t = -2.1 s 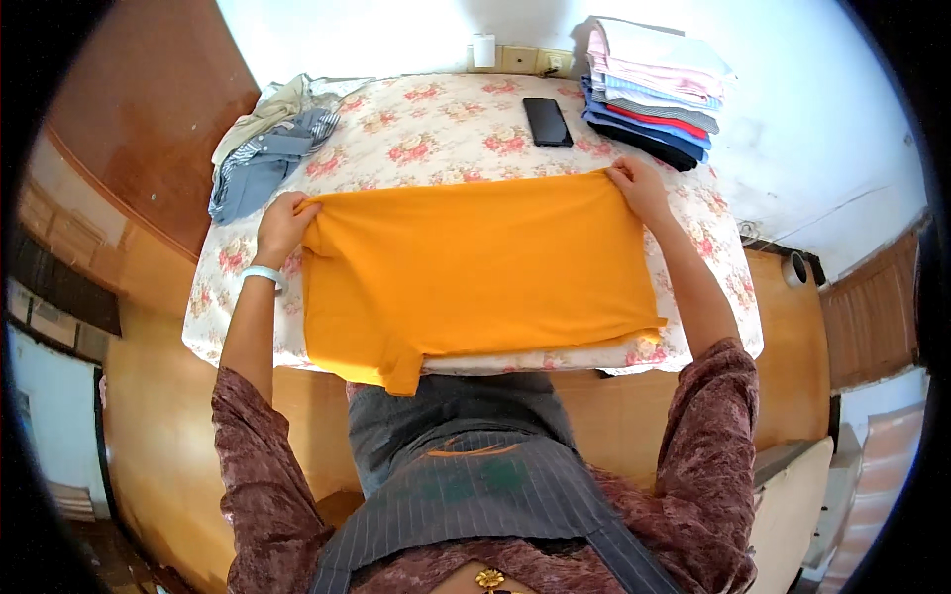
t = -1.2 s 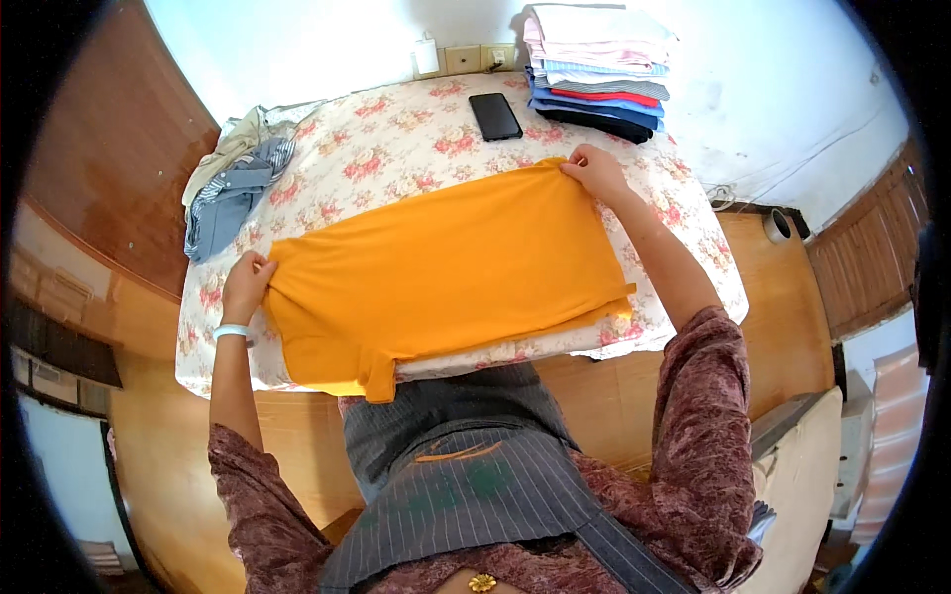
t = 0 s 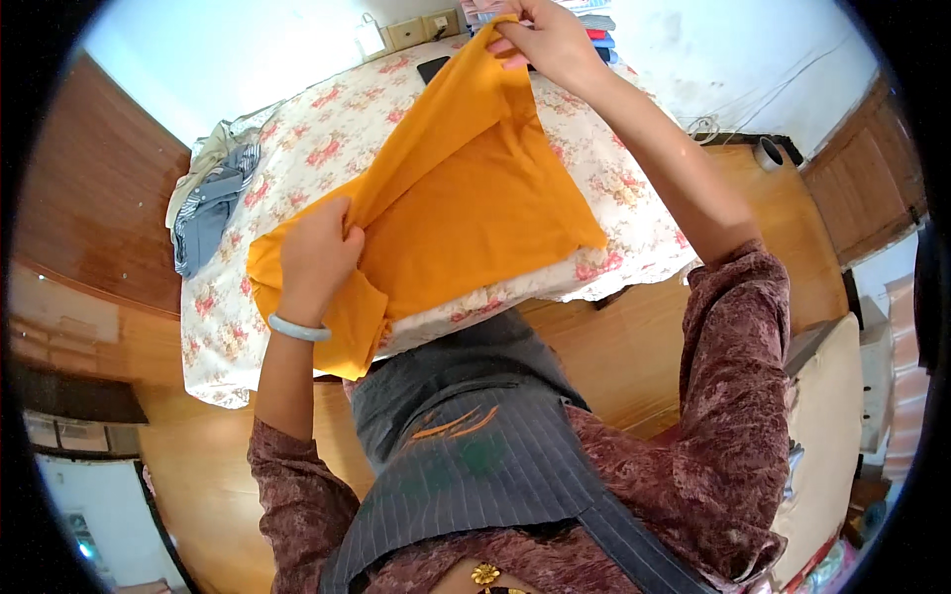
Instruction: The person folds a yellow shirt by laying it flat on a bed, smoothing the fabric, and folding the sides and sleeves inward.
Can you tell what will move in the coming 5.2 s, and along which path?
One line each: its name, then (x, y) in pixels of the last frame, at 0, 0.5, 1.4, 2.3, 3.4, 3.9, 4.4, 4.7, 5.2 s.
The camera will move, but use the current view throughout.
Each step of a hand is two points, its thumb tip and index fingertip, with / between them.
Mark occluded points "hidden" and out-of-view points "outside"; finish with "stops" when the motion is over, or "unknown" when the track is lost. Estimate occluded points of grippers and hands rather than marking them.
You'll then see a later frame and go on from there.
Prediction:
yellow T-shirt: (431, 200) (424, 183) (388, 179) (394, 248) (376, 245) stops
left hand: (357, 229)/(352, 205) (296, 155)/(298, 136) (199, 157)/(197, 133) (296, 360)/(290, 341) (309, 296)/(311, 297) (317, 293)/(318, 296) (319, 297)/(319, 299) (337, 313)/(336, 312) (340, 319)/(341, 319)
right hand: (499, 31)/(494, 23) (536, 33)/(546, 34) outside (626, 196)/(624, 189) (380, 317)/(368, 285) (380, 352)/(365, 329) (388, 360)/(375, 362) (367, 323)/(362, 314) (361, 323)/(358, 310)

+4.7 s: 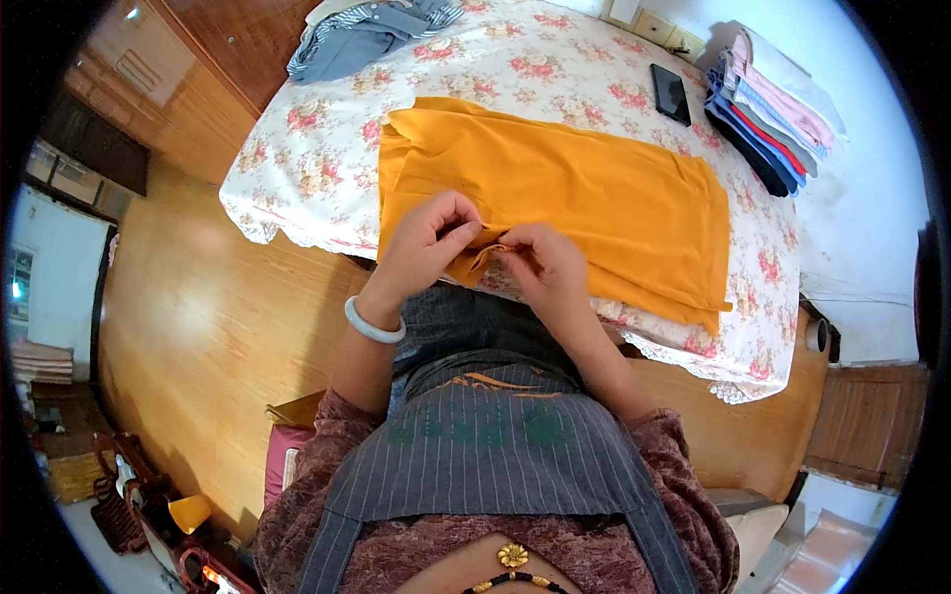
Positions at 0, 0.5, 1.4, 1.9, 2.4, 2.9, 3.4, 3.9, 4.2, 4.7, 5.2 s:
yellow T-shirt: (559, 196) (561, 197) (558, 181) (538, 192) (532, 198) (534, 193) (534, 198) (549, 203) (560, 201) (559, 190) (549, 185)
left hand: (474, 228)/(473, 226) (478, 237)/(477, 236) (472, 256)/(448, 245) (382, 265)/(385, 250) (397, 279)/(393, 268) (417, 265)/(403, 258) (383, 298)/(369, 293) (386, 319)/(379, 328) (371, 298)/(374, 291) (359, 245)/(363, 228) (357, 247)/(359, 222)
right hand: (501, 259)/(503, 248) (497, 256)/(509, 244) (514, 216)/(525, 210) (525, 246)/(534, 236) (527, 266)/(534, 253) (531, 270)/(536, 256) (528, 273)/(533, 255) (535, 271)/(539, 253) (524, 256)/(533, 241) (524, 240)/(530, 226) (519, 238)/(517, 219)

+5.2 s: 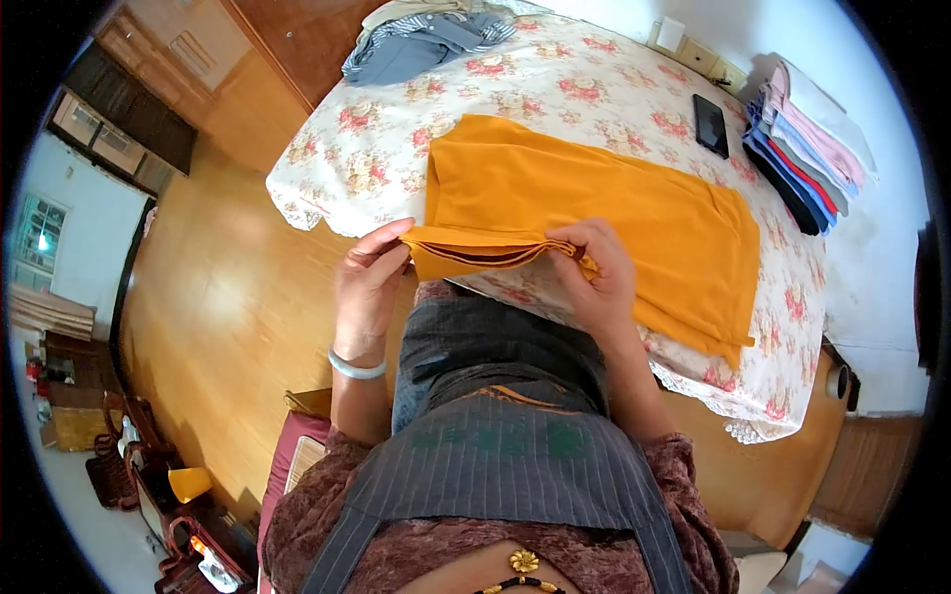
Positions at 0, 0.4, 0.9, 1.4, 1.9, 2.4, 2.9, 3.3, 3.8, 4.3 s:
yellow T-shirt: (587, 205) (587, 206) (598, 207) (633, 229) (645, 236) (642, 236) (629, 246) (613, 238) (643, 245) (649, 236)
left hand: (398, 247)/(402, 223) (413, 253)/(418, 232) (533, 262)/(535, 213) (517, 249)/(520, 233) (505, 230)/(505, 222) (481, 235)/(486, 226) (475, 277)/(482, 268) (471, 281)/(481, 272) (481, 234)/(482, 229) (488, 174)/(489, 167)
right hand: (554, 254)/(553, 235) (560, 246)/(563, 231) (542, 255)/(551, 233) (562, 268)/(569, 250) (741, 345)/(740, 322) (732, 360)/(731, 354) (737, 198)/(745, 203) (754, 217)/(758, 225) (739, 316)/(742, 308) (717, 356)/(725, 337)

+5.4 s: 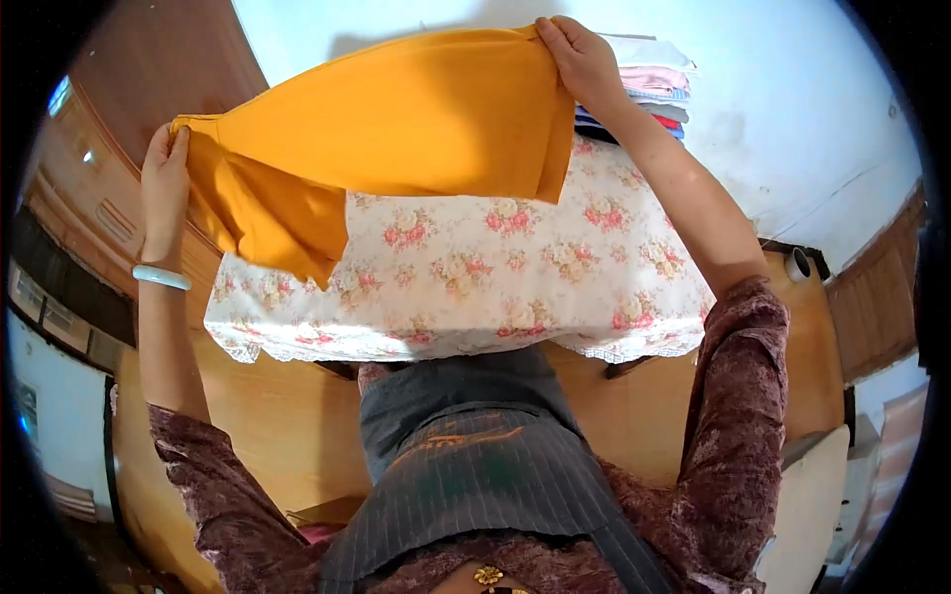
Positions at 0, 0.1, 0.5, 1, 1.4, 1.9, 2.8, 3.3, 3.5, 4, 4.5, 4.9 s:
yellow T-shirt: (386, 131) (383, 147) (364, 174) (307, 258) (297, 257) (295, 277) (308, 302) (309, 303) (309, 303) (311, 299) (309, 299) (315, 255)
left hand: (184, 127)/(194, 122) (180, 126)/(187, 124) (154, 129)/(158, 123) (188, 134)/(195, 127) (159, 158)/(168, 155) (159, 197)/(167, 194) (160, 267)/(169, 262) (161, 264)/(170, 255) (160, 261)/(170, 252) (158, 263)/(167, 255) (150, 267)/(158, 257) (143, 225)/(153, 218)
right hand: (537, 26)/(535, 37) (536, 39)/(532, 47) (560, 84)/(557, 96) (540, 175)/(545, 183) (454, 293)/(454, 278) (423, 228)/(430, 227) (446, 292)/(446, 278) (445, 275)/(462, 272) (445, 285)/(459, 280) (452, 214)/(461, 218) (454, 230)/(445, 220) (470, 162)/(468, 152)

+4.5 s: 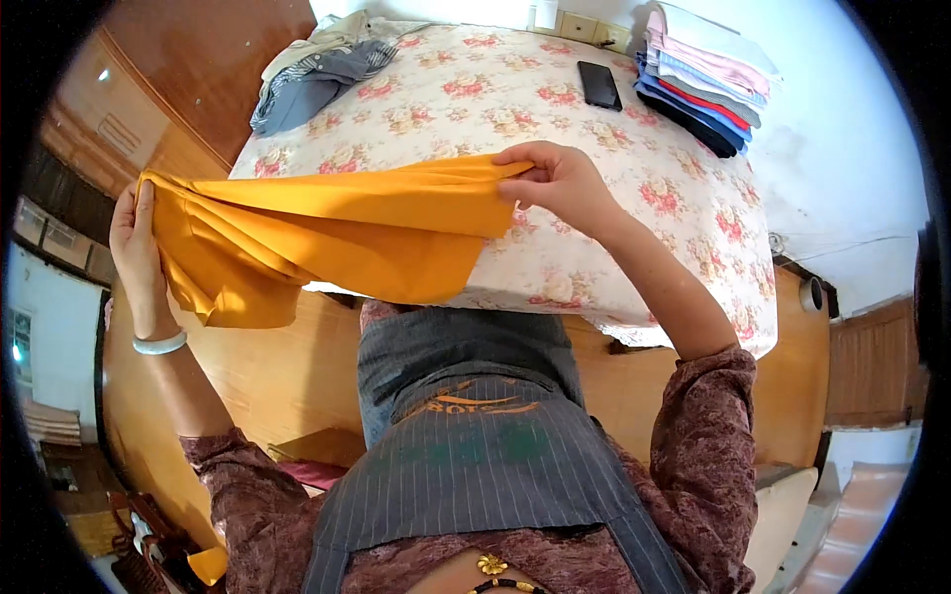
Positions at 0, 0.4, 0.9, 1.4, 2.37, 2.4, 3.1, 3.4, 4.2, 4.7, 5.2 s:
yellow T-shirt: (327, 232) (342, 183) (411, 120) (413, 138) (475, 113) (462, 113) (427, 151) (419, 135) (475, 15) (449, 81) (422, 80)
left hand: (145, 188)/(156, 176) (138, 143)/(152, 132) (144, 62)/(163, 51) (164, 47)/(177, 42) outside outside (362, 9)/(348, 19) (334, 20)/(323, 30) outside (210, 4)/(215, 3) outside
right hand: (509, 178)/(499, 163) (544, 106)/(542, 94) (640, 38)/(631, 36) (627, 110)/(618, 88) (679, 27)/(686, 24) (664, 28)/(676, 22) (496, 224)/(470, 222) (569, 197)/(555, 198) (710, 15)/(711, 10) (672, 55)/(675, 49) (645, 62)/(641, 65)

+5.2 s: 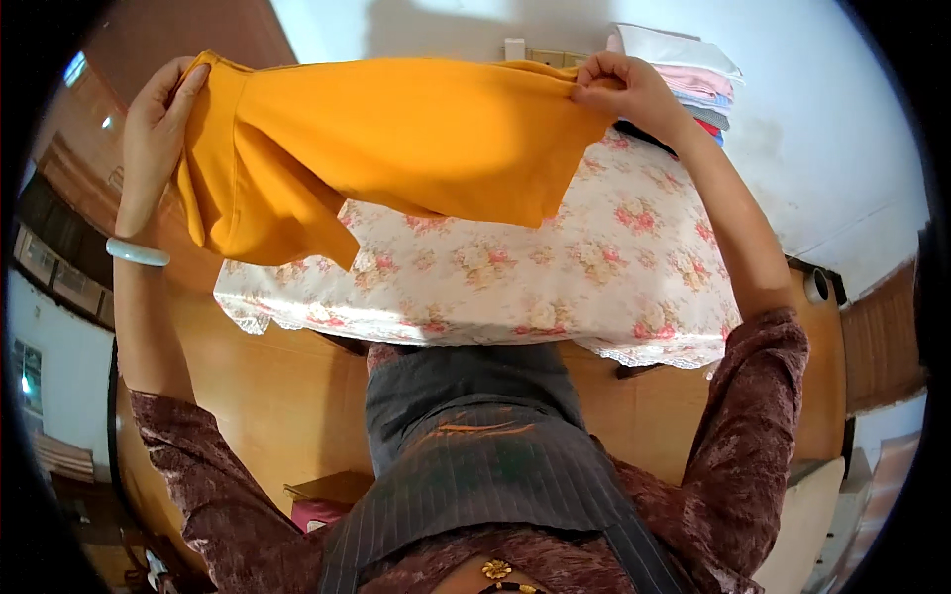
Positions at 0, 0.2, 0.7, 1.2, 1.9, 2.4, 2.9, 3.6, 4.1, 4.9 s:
yellow T-shirt: (386, 141) (379, 149) (425, 150) (445, 170) (501, 244) (500, 251) (498, 254) (500, 234) (504, 236) (483, 230)
left hand: (198, 71)/(204, 67) (204, 85)/(211, 80) (248, 151)/(246, 134) (261, 103)/(261, 97) (387, 324)/(386, 321) (398, 198)/(398, 184) (380, 198)/(378, 183) (351, 176)/(345, 168) (351, 207)/(344, 182) (365, 331)/(368, 303)
right hand: (588, 88)/(585, 92) (586, 95)/(582, 89) (628, 91)/(620, 88) (652, 87)/(643, 88) (649, 300)/(650, 299) (625, 182)/(624, 178) (633, 170)/(637, 174) (669, 160)/(672, 164) (645, 199)/(656, 182) (570, 301)/(570, 273)

